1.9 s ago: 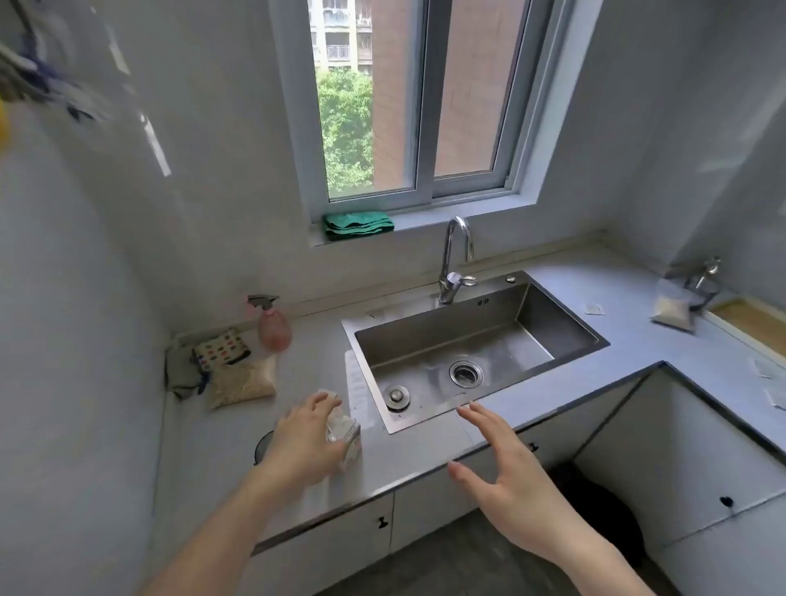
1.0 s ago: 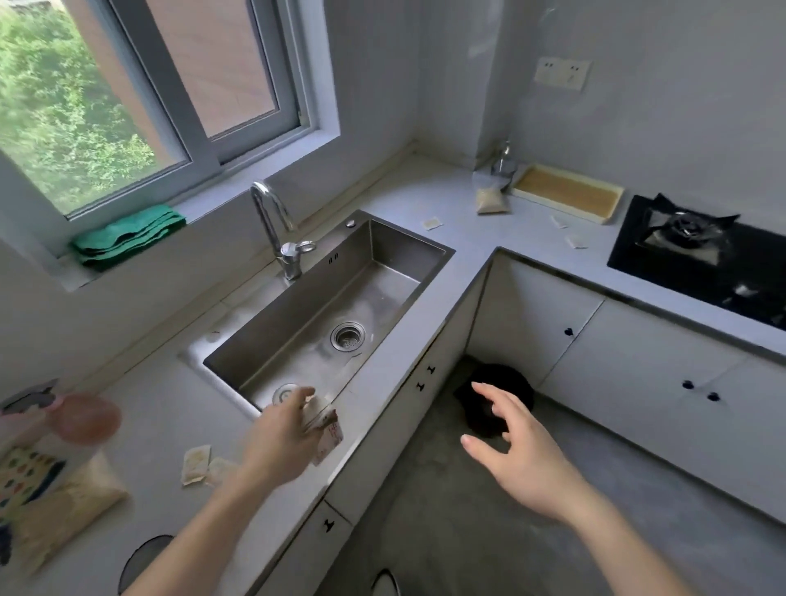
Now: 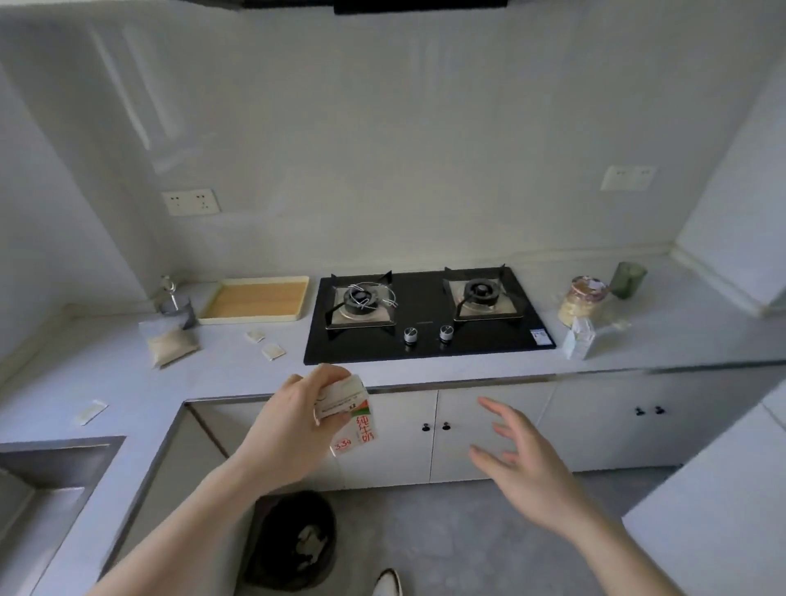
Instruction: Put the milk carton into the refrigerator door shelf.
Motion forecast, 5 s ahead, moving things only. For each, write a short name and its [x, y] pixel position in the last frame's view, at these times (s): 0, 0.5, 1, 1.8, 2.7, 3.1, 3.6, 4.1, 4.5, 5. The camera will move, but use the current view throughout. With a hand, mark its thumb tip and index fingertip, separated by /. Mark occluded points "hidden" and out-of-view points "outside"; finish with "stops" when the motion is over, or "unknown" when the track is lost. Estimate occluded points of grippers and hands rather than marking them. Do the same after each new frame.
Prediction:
white milk carton with red lettering: [348, 415] [436, 319] [528, 313] [544, 317] [539, 315] [539, 315] [541, 316] [589, 286] [704, 219] [746, 195]
white milk carton with green print: [578, 339] [578, 339] [578, 339] [578, 339] [554, 315] [552, 321] [550, 318] [596, 286] [721, 205] [767, 174]
white refrigerator door: [777, 403] [777, 403] [777, 403] [777, 403] [777, 403] [777, 403] [777, 403] [777, 403] [777, 403] outside
left hand: [345, 412]/[350, 375] [435, 323]/[445, 297] [527, 314]/[536, 294] [535, 317]/[546, 307] [534, 317]/[541, 287] [539, 316]/[551, 288] [544, 321]/[554, 304] [594, 293]/[602, 273] [716, 220]/[725, 192] [765, 189]/[768, 161]
right hand: [472, 449]/[479, 399] [529, 361]/[545, 334] [614, 340]/[628, 322] [594, 328]/[606, 323] [564, 305]/[563, 298] [564, 311]/[560, 307] [576, 323]/[580, 316] [679, 308]/[675, 294] outside outside

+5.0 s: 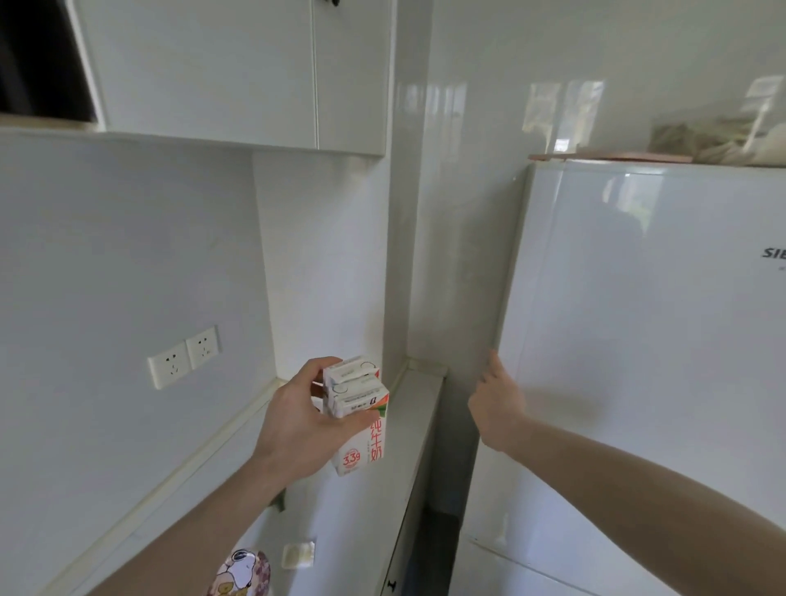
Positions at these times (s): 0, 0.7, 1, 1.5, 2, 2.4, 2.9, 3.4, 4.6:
white milk carton with red lettering: [360, 426] [326, 495] [332, 524] [409, 577] outside outside outside [715, 519] outside
white milk carton with green print: [351, 374] [325, 425] [339, 451] [418, 489] [522, 514] [651, 512] [730, 523] outside outside
white refrigerator door: [651, 369] [677, 400] [720, 420] outside outside stops
left hand: [374, 414]/[347, 368] [344, 472]/[327, 421] [359, 501]/[345, 448] [427, 553]/[418, 482] [519, 588]/[517, 503] [637, 584]/[643, 490] outside/[710, 457] [695, 514]/[685, 442] outside
right hand: [492, 421]/[495, 403] [491, 469]/[492, 458] [483, 577]/[487, 546] outside outside/[610, 571] [708, 512]/[639, 496] [758, 527]/[676, 523] outside outside

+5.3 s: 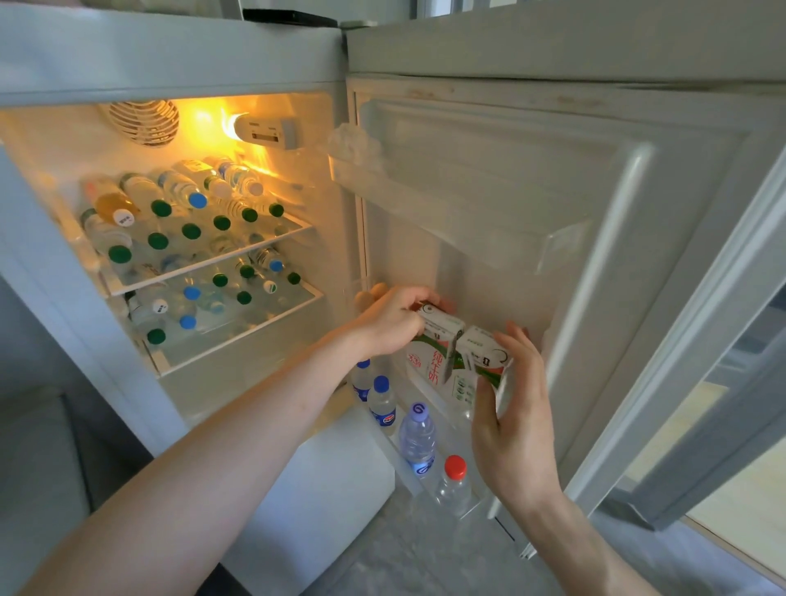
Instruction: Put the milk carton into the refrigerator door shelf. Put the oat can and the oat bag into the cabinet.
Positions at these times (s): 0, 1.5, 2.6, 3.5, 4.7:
white milk carton with red lettering: [431, 347] [449, 357] hidden hidden hidden
white milk carton with green print: [478, 370] [468, 412] hidden hidden hidden
white refrigerator door: [528, 270] [528, 270] [336, 295] [243, 237] [139, 325]
left hand: [414, 328]/[453, 314] [303, 560]/[342, 456] [187, 442]/[162, 464] [51, 356]/[39, 356] outside
right hand: [490, 384]/[497, 338] outside/[377, 585] [404, 398]/[391, 365] [242, 357]/[214, 322] [138, 563]/[75, 554]

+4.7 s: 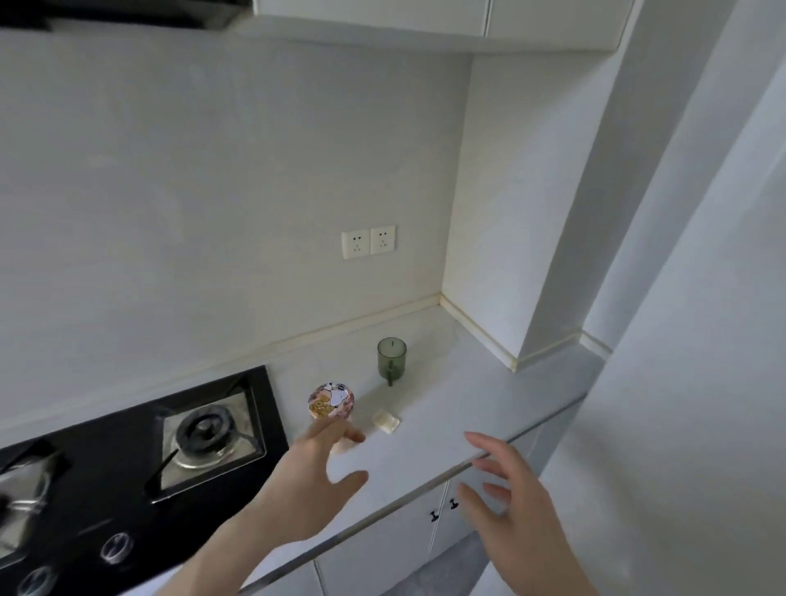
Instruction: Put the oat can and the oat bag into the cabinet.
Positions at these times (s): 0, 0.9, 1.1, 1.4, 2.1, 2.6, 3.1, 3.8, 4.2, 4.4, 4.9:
clear oat can with cartoon lid: [333, 412] [333, 412] [333, 412] [323, 410] [316, 421] [119, 518] outside outside outside outside outside
left hand: [366, 470]/[364, 439] [172, 485]/[167, 455] [214, 457]/[208, 431] [247, 431]/[243, 407] [193, 503]/[182, 481] outside outside unknown
right hand: [457, 488]/[461, 441] [317, 433]/[319, 395] [328, 423]/[333, 381] [314, 414]/[318, 367] [314, 425]/[300, 388] [105, 545]/[70, 467] outside outside outside outside outside

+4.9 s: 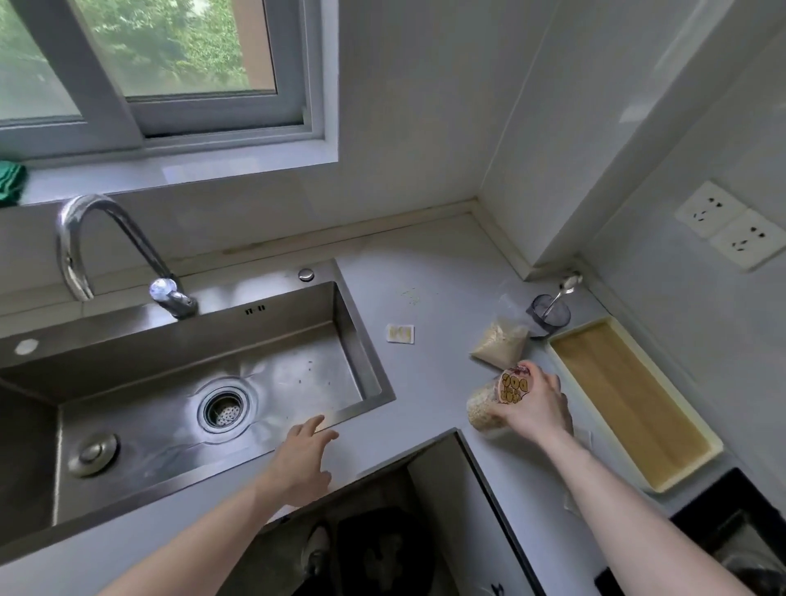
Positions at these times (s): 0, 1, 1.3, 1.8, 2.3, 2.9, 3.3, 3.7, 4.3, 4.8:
clear oat can with cartoon lid: [499, 401] [491, 385] stops
clear plastic bag of oats: hidden hidden outside outside outside outside outside outside outside [44, 487]
left hand: [326, 470]/[338, 428] [307, 474]/[326, 440] [272, 539]/[286, 493] outside outside outside outside outside outside outside
right hand: [486, 409]/[519, 366] [429, 415]/[449, 371] [317, 533]/[328, 463] outside outside outside outside outside outside [140, 580]/[166, 512]

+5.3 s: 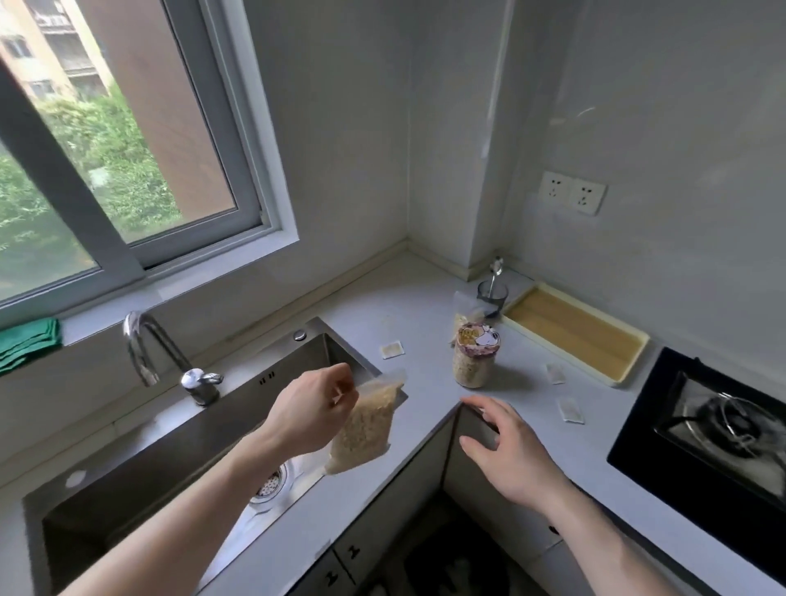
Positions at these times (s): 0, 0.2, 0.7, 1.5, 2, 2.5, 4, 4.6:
clear plastic bag of oats: [364, 426] [389, 403] [445, 371] [454, 365] hidden hidden hidden hidden
left hand: [353, 389]/[342, 395] [387, 365]/[380, 369] [437, 339]/[437, 343] [448, 336]/[456, 320] [478, 174]/[497, 137] outside outside outside
right hand: [464, 437]/[462, 398] [489, 415]/[488, 382] [504, 377]/[506, 353] [505, 353]/[509, 331] [532, 229]/[535, 195] outside outside outside

